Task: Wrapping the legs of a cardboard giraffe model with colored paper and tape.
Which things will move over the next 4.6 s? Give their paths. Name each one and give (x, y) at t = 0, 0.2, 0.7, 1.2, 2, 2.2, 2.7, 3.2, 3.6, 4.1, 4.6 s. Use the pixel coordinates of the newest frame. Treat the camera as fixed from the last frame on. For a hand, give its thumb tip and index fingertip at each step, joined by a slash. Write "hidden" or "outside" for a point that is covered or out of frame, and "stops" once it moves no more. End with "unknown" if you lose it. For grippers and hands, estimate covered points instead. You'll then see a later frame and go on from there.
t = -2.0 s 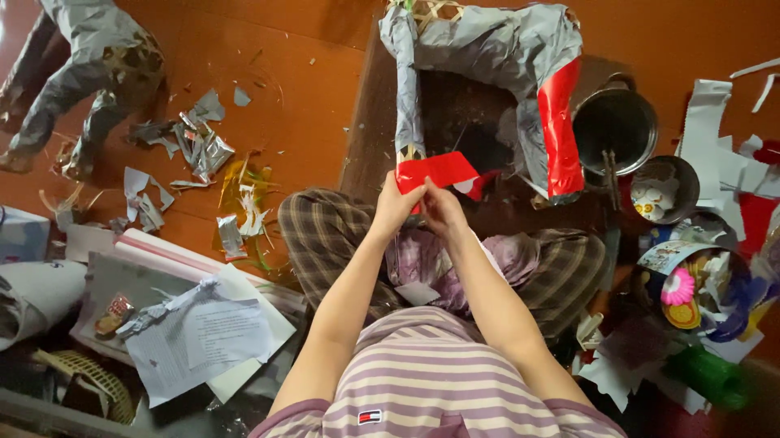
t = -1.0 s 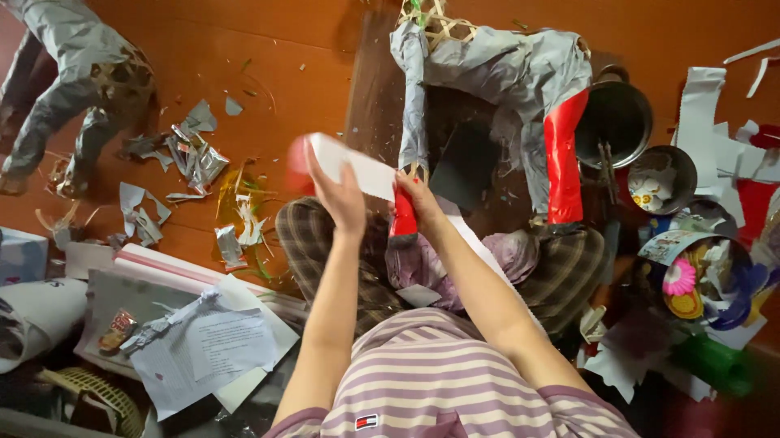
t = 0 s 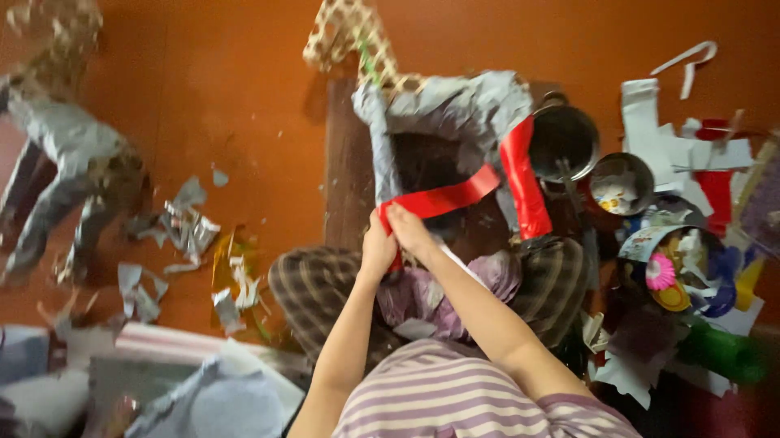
paper-covered woven giraffe model with red legs: (448, 105) (448, 103) (461, 88) (444, 108) (449, 101) (451, 102) (454, 98) (449, 99) stops
red paper strip with white back: (439, 198) (420, 201) (356, 164) (396, 183) (368, 186) (365, 179) (363, 185) (402, 150) (395, 172) (363, 175) (384, 219)
left hand: (396, 226)/(379, 208) (406, 226)/(389, 200) (365, 155)/(323, 128) (395, 201)/(383, 185) (401, 225)/(356, 187) (397, 228)/(351, 182) (371, 210)/(339, 185) (402, 157)/(375, 123) (390, 190)/(372, 172) (399, 207)/(360, 162) (372, 160)/(361, 137)
right hand: (389, 208)/(383, 207) (381, 194)/(379, 199) (384, 185)/(394, 176) (404, 195)/(400, 193) (371, 191)/(367, 184) (370, 194)/(368, 177) (371, 190)/(380, 161) (396, 184)/(387, 177) (398, 188)/(396, 205) (375, 154)/(362, 157) (441, 160)/(447, 143)

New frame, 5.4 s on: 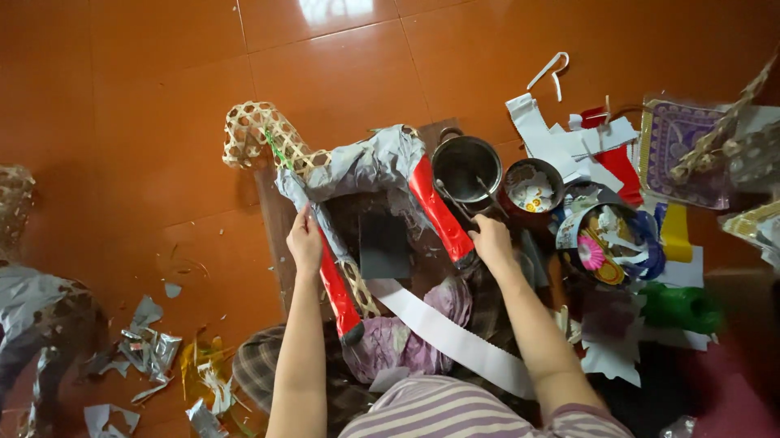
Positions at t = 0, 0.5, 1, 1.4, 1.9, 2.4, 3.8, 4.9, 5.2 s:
paper-covered woven giraffe model with red legs: (361, 165) (358, 164) (365, 165) (362, 166) (353, 153) (353, 152) (362, 156) (248, 216) (245, 211)
red paper strip with white back: (333, 277) (337, 287) (345, 282) (343, 283) (329, 262) (330, 256) (330, 240) (341, 254) (344, 254)
thin glue brush: (490, 197) (467, 184) (343, 234) (416, 215) (500, 193) stops
large black paper sheet: (384, 246) (384, 246) (384, 246) (384, 246) (384, 246) (384, 246) (384, 246) (384, 246) (415, 262)
left hand: (310, 216)/(307, 202) (306, 220)/(295, 203) (310, 229)/(306, 211) (314, 239)/(302, 211) (303, 208)/(281, 191) (316, 214)/(293, 207) (347, 280)/(351, 269) (324, 276)/(338, 265) (350, 299)/(367, 293)
right hand: (472, 229)/(474, 220) (484, 205)/(476, 214) (368, 247)/(365, 238) (405, 202)/(400, 192) (368, 225)/(373, 222) (326, 211)/(325, 215) (325, 261)/(323, 240) (390, 277)/(385, 268) (424, 249)/(430, 246)

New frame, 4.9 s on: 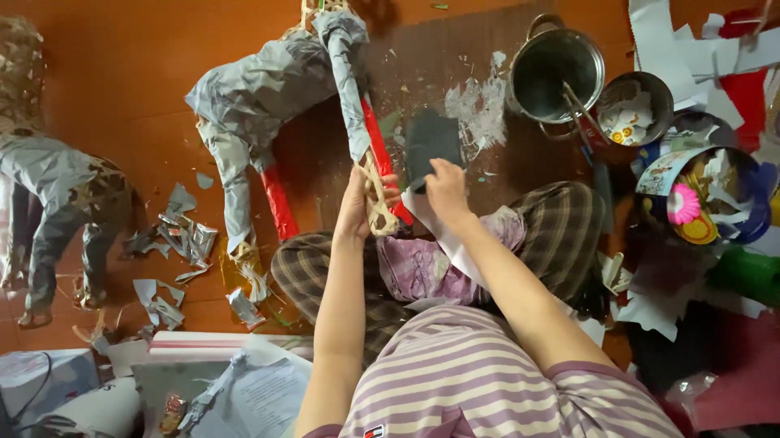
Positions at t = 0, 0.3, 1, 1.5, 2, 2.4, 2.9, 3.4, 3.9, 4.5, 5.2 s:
paper-covered woven giraffe model with red legs: (278, 83) (274, 77) (266, 77) (266, 77) (266, 77) (266, 77) (266, 77) (281, 63) (289, 79) (280, 74) (282, 84)
large black paper sheet: (431, 146) (460, 167) (459, 147) (460, 122) (416, 137) stops
small black paper piece: hidden hidden (467, 190) (432, 207) (429, 205) (430, 214) (355, 195) (374, 189) (389, 200) (404, 203) (408, 200)
left hand: (358, 167)/(374, 159) (382, 198)/(399, 194) (442, 187)/(408, 164) (419, 193)/(419, 178) (415, 195)/(413, 182) (400, 213)/(412, 212) (339, 212)/(375, 200) (380, 184)/(375, 173) (385, 168)/(367, 150) (393, 173)/(381, 153) (385, 165)/(381, 156)
right hand: (427, 181)/(423, 170) (473, 154)/(481, 151) (487, 154)/(497, 168) (483, 126)/(486, 122) (440, 181)/(449, 179) (405, 253)/(404, 244) (389, 206)/(389, 194) (389, 181)/(393, 172) (387, 180)/(388, 171) (440, 214)/(433, 189) (399, 210)/(413, 223)

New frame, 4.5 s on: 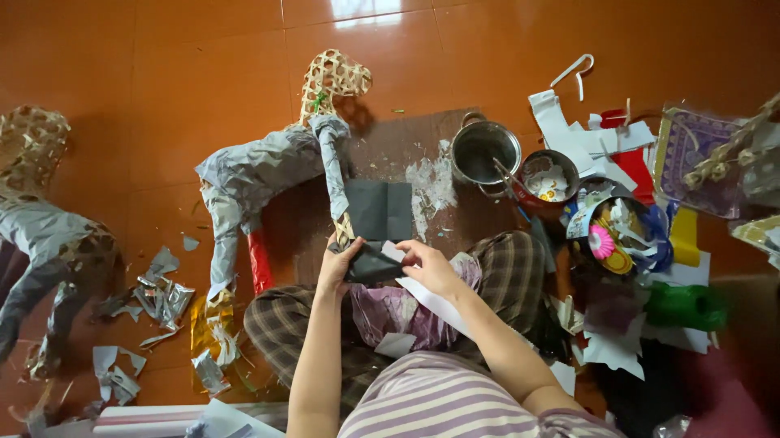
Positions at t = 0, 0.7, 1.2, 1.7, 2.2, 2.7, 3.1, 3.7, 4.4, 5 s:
paper-covered woven giraffe model with red legs: (268, 164) (269, 172) (272, 177) (273, 194) (272, 205) (267, 192) (264, 179) (269, 172) (269, 171) (267, 184)
red paper strip with white back: (439, 307) (439, 307) (439, 307) (439, 307) (439, 307) (425, 306) (420, 298) (480, 211) (520, 234) (416, 248)
large black paper sheet: (380, 211) (380, 211) (380, 211) (380, 211) (380, 211) (380, 211) (380, 211) (380, 211) (423, 183) (427, 183)
small black paper piece: (372, 264) (375, 266) (368, 273) (370, 285) (359, 290) (354, 289) (355, 287) (356, 288) (360, 279) hidden
left hand: (361, 239)/(351, 224) (354, 232)/(351, 227) (361, 239)/(355, 231) (370, 261)/(361, 247) (369, 269)/(355, 250) (365, 267)/(361, 267) (354, 258)/(360, 265) (357, 259)/(357, 256) (334, 250)/(369, 262) (307, 283)/(335, 282)
right hand: (403, 270)/(396, 249) (367, 267)/(380, 279) (376, 264)/(385, 274) (377, 274)/(383, 277) (368, 275)/(370, 260) (406, 291)/(421, 276) (414, 279)/(417, 269) (472, 174)/(479, 171) (454, 186)/(453, 173) (370, 281)/(347, 270)

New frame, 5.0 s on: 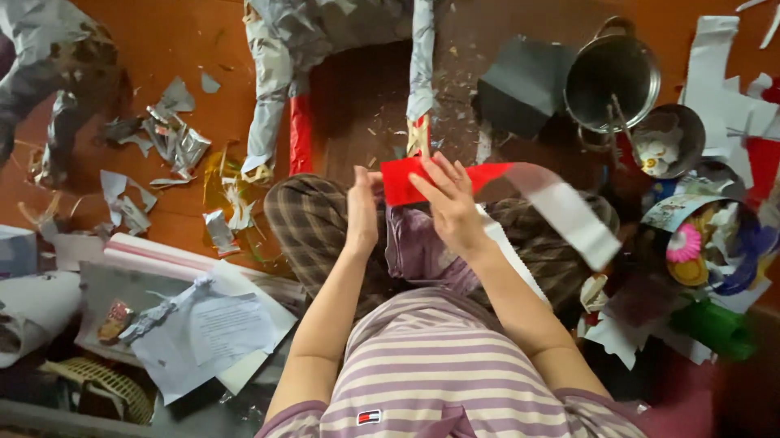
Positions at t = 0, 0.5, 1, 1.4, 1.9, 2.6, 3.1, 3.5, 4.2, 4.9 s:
paper-covered woven giraffe model with red legs: (339, 19) (339, 25) (342, 29) (344, 26) (343, 15) outside outside (352, 0) (333, 20) (338, 9)
red paper strip with white back: (506, 176) (499, 185) (503, 190) (505, 186) (508, 187) (549, 195) (425, 163) (369, 127) (491, 131) (455, 114)
left hand: (356, 167)/(385, 174) (397, 173)/(404, 169) (401, 177)/(392, 159) (416, 205)/(408, 168) (436, 187)/(427, 167) (408, 155)/(441, 164) (421, 173)/(384, 139) (340, 94)/(280, 68) (420, 173)/(406, 153) (421, 177)/(396, 146)
right hand: (433, 193)/(413, 174) (454, 197)/(442, 212) (449, 181)/(449, 176) (453, 177)/(449, 173) (453, 184)/(448, 181) (419, 152)/(461, 118) (411, 152)/(411, 139) (413, 151)/(427, 127) (425, 163)/(419, 156) (405, 147)/(396, 148)

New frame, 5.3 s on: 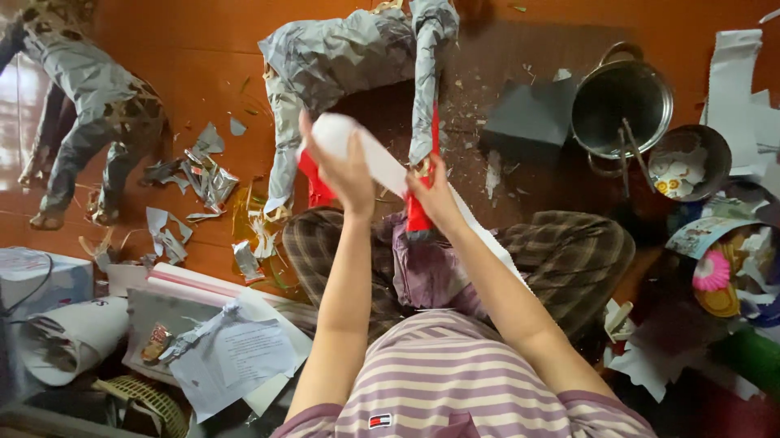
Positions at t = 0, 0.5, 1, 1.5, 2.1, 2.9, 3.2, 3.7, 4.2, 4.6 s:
red paper strip with white back: (353, 144) (487, 144) (466, 140) (377, 131) (465, 152) (384, 103) (446, 126) (424, 148) (423, 168) (418, 189)
thin glue brush: (624, 158) (624, 158) (624, 158) (624, 158) (624, 158) (624, 158) (624, 158) (624, 158) (624, 158) (635, 140)
small black paper piece: (419, 236) (418, 242) (417, 253) (415, 265) (404, 259) stops
left hand: (355, 130)/(301, 117) (423, 178)/(399, 156) (424, 192)/(402, 164) (386, 140)/(335, 112) (425, 172)/(398, 143) (399, 105)/(360, 64) (445, 128)/(411, 75) (430, 145)/(412, 118) (421, 105)/(394, 63) (434, 127)/(416, 90)
right hand: (409, 173)/(417, 162) (440, 171)/(432, 181) (417, 167)/(411, 164) (414, 167)/(410, 165) (442, 169)/(437, 172) (413, 149)/(416, 127) (442, 137)/(437, 129) (421, 123)/(418, 121) (435, 88)/(409, 98) (612, 153)/(611, 152)

